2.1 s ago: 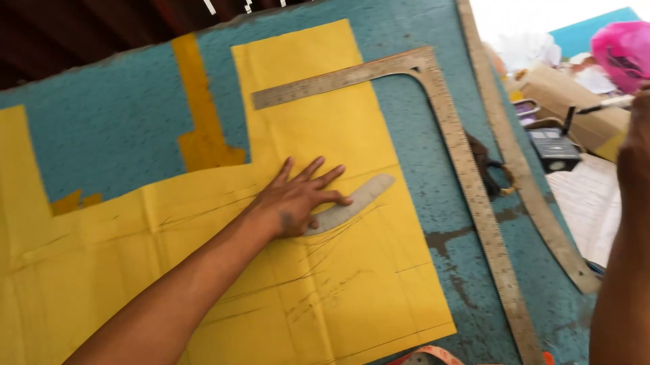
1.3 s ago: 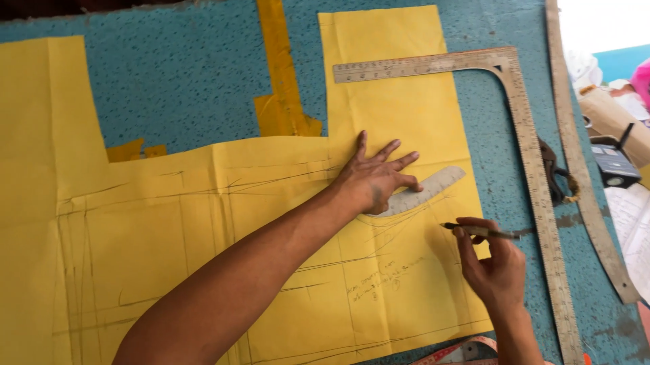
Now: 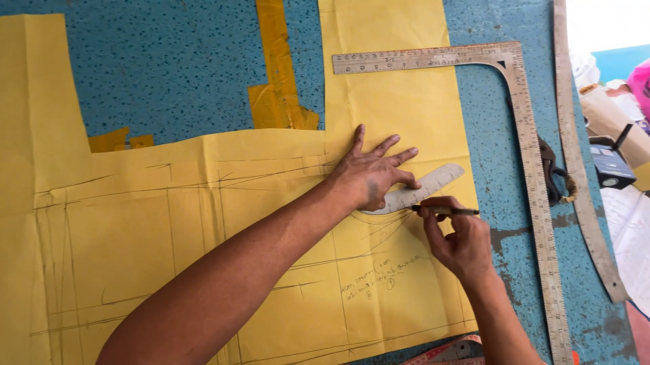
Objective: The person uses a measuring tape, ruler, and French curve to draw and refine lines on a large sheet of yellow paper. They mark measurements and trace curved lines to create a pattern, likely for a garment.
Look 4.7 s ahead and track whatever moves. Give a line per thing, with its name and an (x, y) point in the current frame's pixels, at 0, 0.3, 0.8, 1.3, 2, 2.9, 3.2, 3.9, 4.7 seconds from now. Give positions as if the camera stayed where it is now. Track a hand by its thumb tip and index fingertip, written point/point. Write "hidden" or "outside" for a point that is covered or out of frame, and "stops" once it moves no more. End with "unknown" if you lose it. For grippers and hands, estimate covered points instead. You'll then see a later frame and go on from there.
small metal French curve: (416, 193) (415, 192) (416, 192) (417, 192) (417, 191) (417, 192) (416, 194) (367, 215) (322, 266)
black pen: (445, 210) (457, 205) (463, 203) (465, 205) (409, 226) (400, 227) (448, 237) (459, 276) outside
left hand: (378, 204)/(413, 187) (380, 205)/(414, 188) (380, 205)/(414, 187) (379, 206)/(413, 187) (379, 204)/(414, 187) (378, 207)/(414, 189) (378, 207)/(418, 189) (343, 230)/(375, 201) (298, 281)/(333, 251)
right hand: (425, 210)/(422, 202) (435, 204)/(433, 199) (442, 201)/(439, 196) (443, 203)/(440, 198) (390, 222)/(383, 213) (382, 223)/(377, 216) (428, 229)/(422, 222) (448, 278)/(439, 289) outside

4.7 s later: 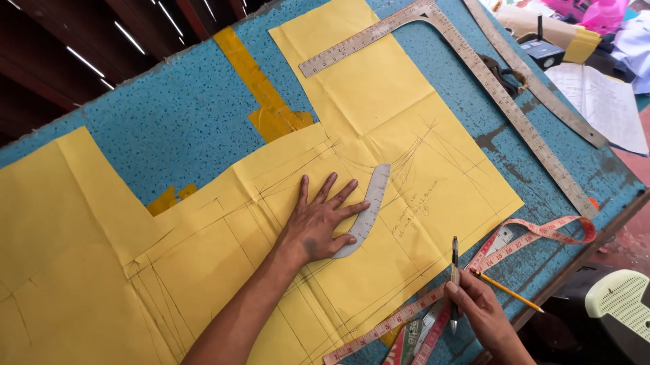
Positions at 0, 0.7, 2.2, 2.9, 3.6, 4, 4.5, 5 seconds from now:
small metal French curve: (366, 219) (356, 231) (368, 216) stops
black pen: (455, 282) (499, 243) (546, 307) (449, 290) (424, 252) (423, 220) (415, 199) (414, 199)
left hand: (353, 239)/(368, 204) (346, 251)/(358, 213) (357, 232)/(374, 198) (356, 231)/(375, 199) (354, 231)/(372, 199) stops
right hand: (449, 285)/(449, 301) (492, 245)/(475, 247) (530, 300)/(516, 294) (437, 292)/(421, 288) (420, 246)/(397, 251) (407, 212)/(410, 198) (403, 192)/(405, 182) (400, 192)/(403, 182)

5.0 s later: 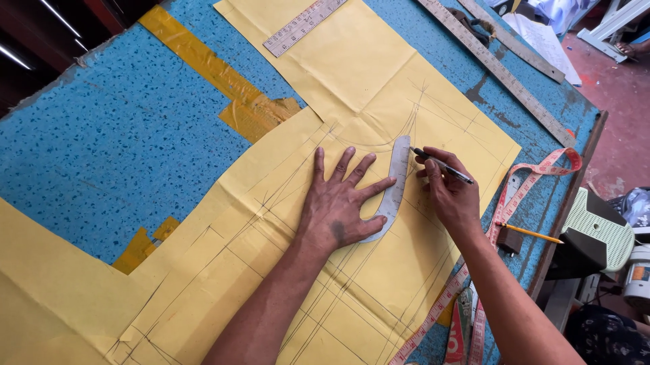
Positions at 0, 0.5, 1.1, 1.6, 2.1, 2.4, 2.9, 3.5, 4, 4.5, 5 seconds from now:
small metal French curve: (393, 197) (393, 197) (392, 197) (392, 198) (392, 197) (392, 197) (394, 172) (401, 168) stops
black pen: (442, 165) (440, 166) (439, 163) (440, 180) (430, 229) (444, 173) (457, 140) (458, 153) (455, 154) (452, 141) (448, 129)
left hand: (382, 220)/(392, 180) (382, 220)/(392, 180) (382, 219)/(392, 181) (383, 219)/(392, 181) (384, 218)/(392, 179) (383, 219)/(393, 177) (387, 192)/(395, 155) (399, 163)/(405, 121) stops
right hand: (425, 161)/(424, 149) (426, 162)/(424, 148) (424, 159)/(421, 147) (424, 175)/(418, 175) (413, 224)/(402, 225) (426, 166)/(419, 173) (446, 132)/(433, 128) (446, 147)/(434, 140) (442, 148)/(430, 143) (438, 135)/(428, 137) (432, 123)/(426, 126)

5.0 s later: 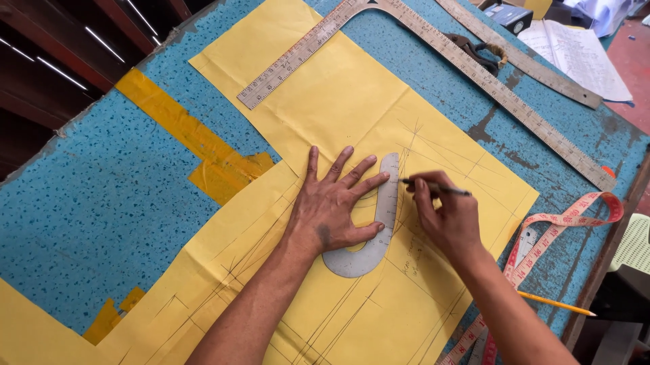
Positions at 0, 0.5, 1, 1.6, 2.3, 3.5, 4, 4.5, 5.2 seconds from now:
small metal French curve: (383, 230) (379, 227) (386, 168) (388, 170) (387, 169) hidden (386, 170) stops
black pen: (436, 187) (465, 211) (467, 213) (467, 213) (466, 211) (467, 212) (469, 212) (468, 211) (434, 215)
left hand: (380, 227)/(388, 176) (375, 253)/(383, 203) (377, 193)/(390, 144) stops
right hand: (416, 180)/(411, 181) (454, 203)/(437, 197) (459, 207)/(441, 196) (460, 206)/(444, 195) (453, 206)/(440, 195) (457, 207)/(442, 198) (458, 207)/(443, 199) (456, 206)/(442, 199) (416, 210)/(405, 204)

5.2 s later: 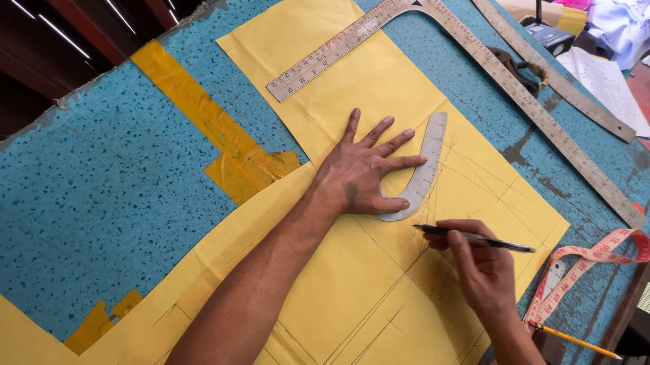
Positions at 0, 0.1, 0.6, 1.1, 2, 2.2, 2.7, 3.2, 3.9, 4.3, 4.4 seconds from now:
black pen: (473, 238) (455, 237) (465, 218) (476, 183) (450, 219) (511, 191) (494, 208) (481, 204) (505, 209) stops
right hand: (454, 231)/(439, 223) (437, 231)/(422, 223) (439, 214)/(436, 208) (453, 182)/(448, 184) (421, 219)/(413, 218) (483, 184)/(474, 176) (474, 202)/(463, 190) (459, 198)/(452, 187) (494, 200)/(478, 191) stops

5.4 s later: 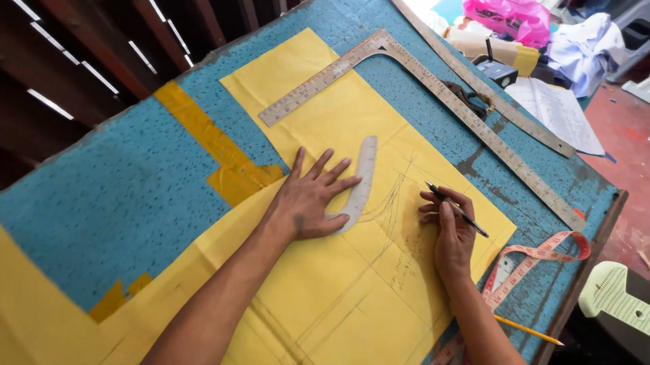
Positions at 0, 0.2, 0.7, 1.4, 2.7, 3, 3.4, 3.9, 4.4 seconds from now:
small metal French curve: (359, 198) (331, 228) (345, 267) (521, 204) (504, 239) stops
black pen: (457, 210) (458, 209) (471, 197) (531, 222) outside outside outside outside hidden
yellow pencil: (528, 331) (528, 331) (528, 331) (528, 331) (528, 331) (528, 331) (528, 331) (528, 331) (514, 322)
left hand: (346, 219)/(359, 180) (340, 264)/(330, 223) (373, 307)/(356, 277) (550, 252)/(527, 227) outside outside unknown
right hand: (445, 203)/(442, 188) (446, 203)/(443, 189) (460, 191)/(453, 181) (524, 231)/(542, 243) outside outside outside outside (527, 351)/(522, 334)

